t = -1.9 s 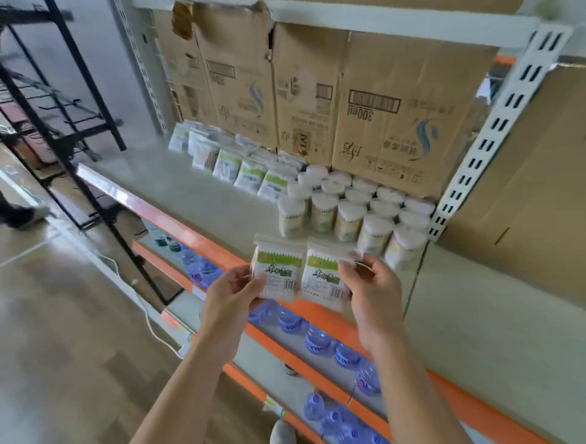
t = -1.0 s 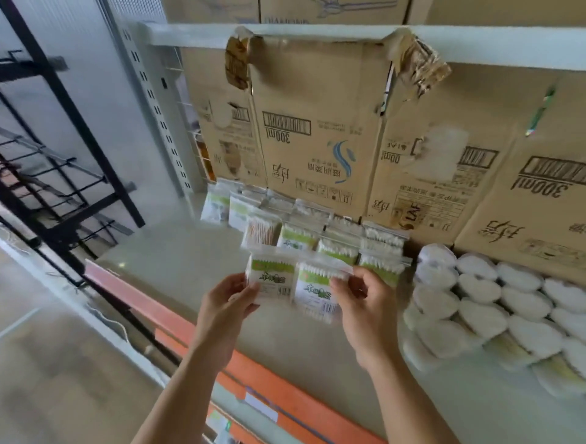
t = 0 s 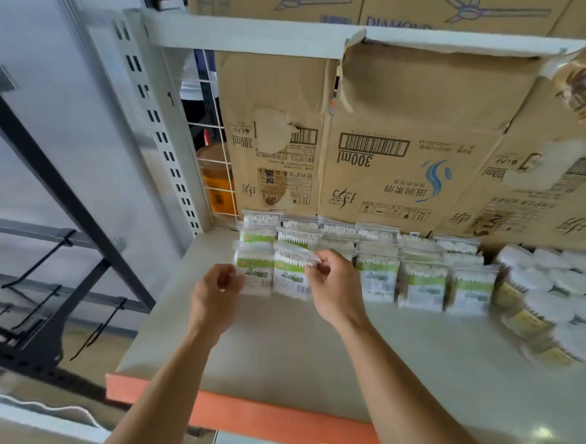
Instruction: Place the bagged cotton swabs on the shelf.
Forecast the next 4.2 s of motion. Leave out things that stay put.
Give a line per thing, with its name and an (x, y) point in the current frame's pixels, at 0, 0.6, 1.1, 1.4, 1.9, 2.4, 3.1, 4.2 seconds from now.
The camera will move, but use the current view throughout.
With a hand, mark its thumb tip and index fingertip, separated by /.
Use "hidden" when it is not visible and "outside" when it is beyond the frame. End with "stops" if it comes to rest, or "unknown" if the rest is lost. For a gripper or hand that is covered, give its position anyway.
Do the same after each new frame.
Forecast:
left hand: (239, 275)/(237, 269) (236, 263)/(234, 254) (292, 277)/(283, 253) (384, 315)/(371, 285) outside outside outside outside
right hand: (311, 262)/(310, 255) (309, 257)/(316, 235) (371, 301)/(381, 275) (453, 337)/(471, 301) outside outside outside outside

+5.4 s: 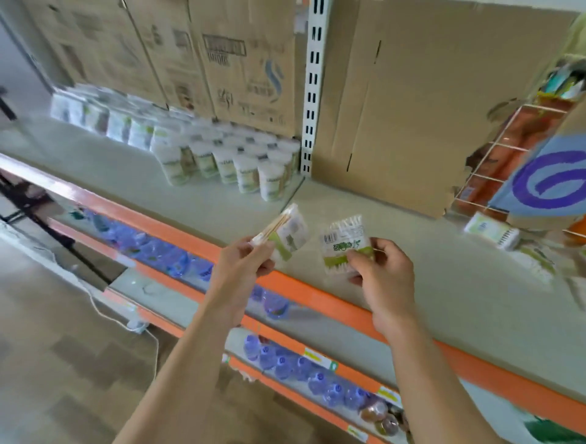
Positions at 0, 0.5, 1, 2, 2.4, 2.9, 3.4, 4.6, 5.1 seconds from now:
green-labeled bag of cotton swabs: (282, 233) (134, 215) (80, 163) (84, 123) (95, 133) (101, 127) (106, 125) (110, 129) (111, 129)
green-labeled bag of cotton swabs: (346, 245) (214, 214) (142, 166) (125, 139) (129, 142) (132, 136) stops
left hand: (274, 243)/(275, 248) (136, 220)/(143, 231) (84, 166)/(98, 167) (92, 129)/(100, 127) (102, 135)/(105, 129) (106, 127)/(103, 119) (107, 125)/(106, 119) (100, 131)/(104, 127) (91, 129)/(103, 117)
right hand: (349, 251)/(356, 243) (213, 218)/(218, 210) (141, 167)/(148, 162) (119, 144)/(125, 137) (123, 149)/(131, 138) (129, 141)/(134, 131) (126, 134)/(138, 117) (130, 144)/(137, 112) (113, 136)/(128, 114)

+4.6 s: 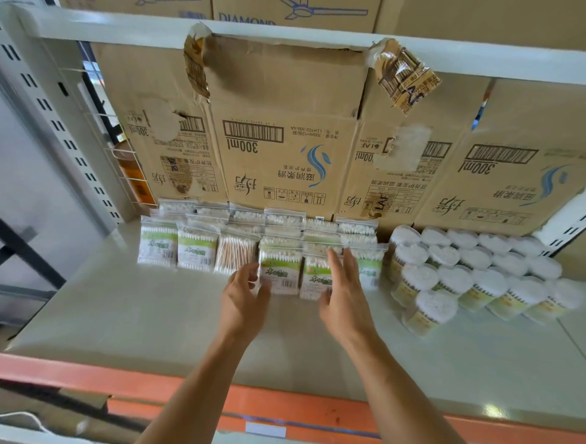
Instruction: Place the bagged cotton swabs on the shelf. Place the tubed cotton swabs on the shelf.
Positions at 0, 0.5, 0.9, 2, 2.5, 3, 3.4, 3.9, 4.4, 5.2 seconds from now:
left hand: (267, 277)/(260, 268) (296, 291)/(286, 262) (440, 350)/(420, 307) outside outside outside outside outside outside outside
right hand: (329, 289)/(332, 242) (349, 298)/(360, 259) (488, 359)/(522, 329) outside outside outside outside outside outside outside

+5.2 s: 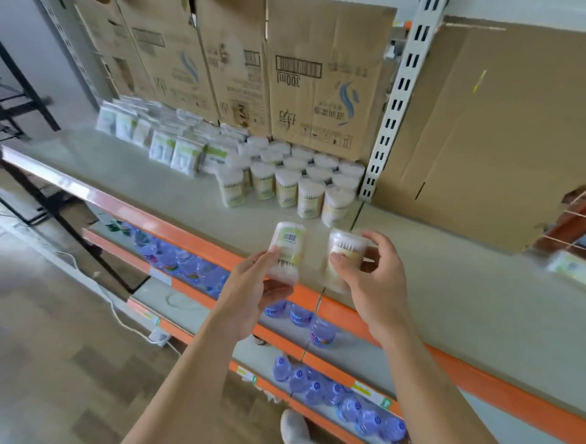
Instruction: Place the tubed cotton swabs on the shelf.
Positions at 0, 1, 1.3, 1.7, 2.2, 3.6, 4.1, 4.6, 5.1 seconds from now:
heart-shaped tube of cotton swabs: (287, 252) (246, 196) (240, 206) (248, 205) (250, 194) stops
heart-shaped tube of cotton swabs: (344, 260) (282, 211) (284, 210) (282, 209) (279, 202) (278, 197) stops
left hand: (280, 250)/(293, 258) (244, 196)/(238, 184) (245, 204)/(234, 185) (253, 220)/(242, 208) (254, 203)/(236, 207) (313, 250)/(320, 239) (524, 371)/(520, 327) outside outside
right hand: (333, 255)/(355, 231) (269, 206)/(294, 193) (268, 210)/(294, 194) (264, 209)/(297, 195) (259, 206)/(286, 192) (378, 289)/(416, 282) outside outside outside

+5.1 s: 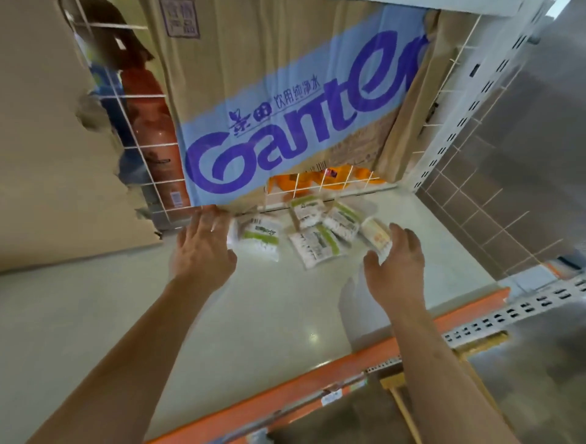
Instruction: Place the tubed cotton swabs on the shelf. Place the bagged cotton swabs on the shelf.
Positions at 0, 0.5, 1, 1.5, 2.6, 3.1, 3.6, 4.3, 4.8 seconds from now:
heart-shaped tube of cotton swabs: (223, 231) (229, 272) (181, 352) outside outside outside outside outside outside
heart-shaped tube of cotton swabs: (376, 235) (376, 240) (298, 297) (87, 428) outside outside outside outside outside
left hand: (230, 253)/(229, 207) (258, 278)/(229, 261) (208, 342)/(177, 338) outside outside outside outside outside outside
right hand: (371, 256)/(390, 228) (379, 257)/(387, 244) (308, 271)/(300, 264) (75, 414)/(82, 393) outside outside outside outside outside

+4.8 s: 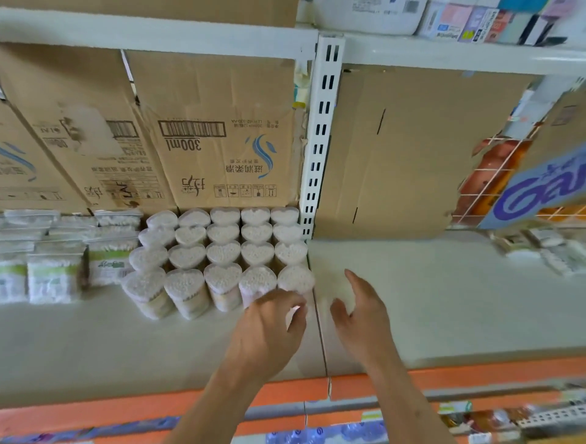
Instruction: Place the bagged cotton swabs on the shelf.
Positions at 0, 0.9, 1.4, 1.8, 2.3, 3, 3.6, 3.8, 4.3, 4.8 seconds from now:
green-labeled bag of cotton swabs: (515, 244) (515, 244) (515, 244) (515, 244) (524, 262) (519, 265) (480, 276) (442, 280) (254, 359) (30, 425)
green-labeled bag of cotton swabs: (579, 247) (579, 247) (579, 247) (579, 247) (576, 249) (567, 253) (551, 275) (487, 290) (313, 322) (139, 357)
left hand: (300, 309)/(303, 311) (539, 276)/(522, 254) (528, 253)/(518, 226) (547, 264)/(514, 241) (557, 283)/(513, 242) (552, 280)/(508, 250) (502, 285)/(484, 261) (466, 297)/(436, 261) (264, 381)/(224, 352) (21, 441)/outside
right hand: (335, 302)/(346, 271) (580, 279)/outside (569, 261)/outside (569, 262)/(570, 251) (585, 263)/outside (578, 257)/outside (570, 280)/outside (506, 290)/(515, 267) (314, 331)/(320, 307) (117, 366)/(127, 344)

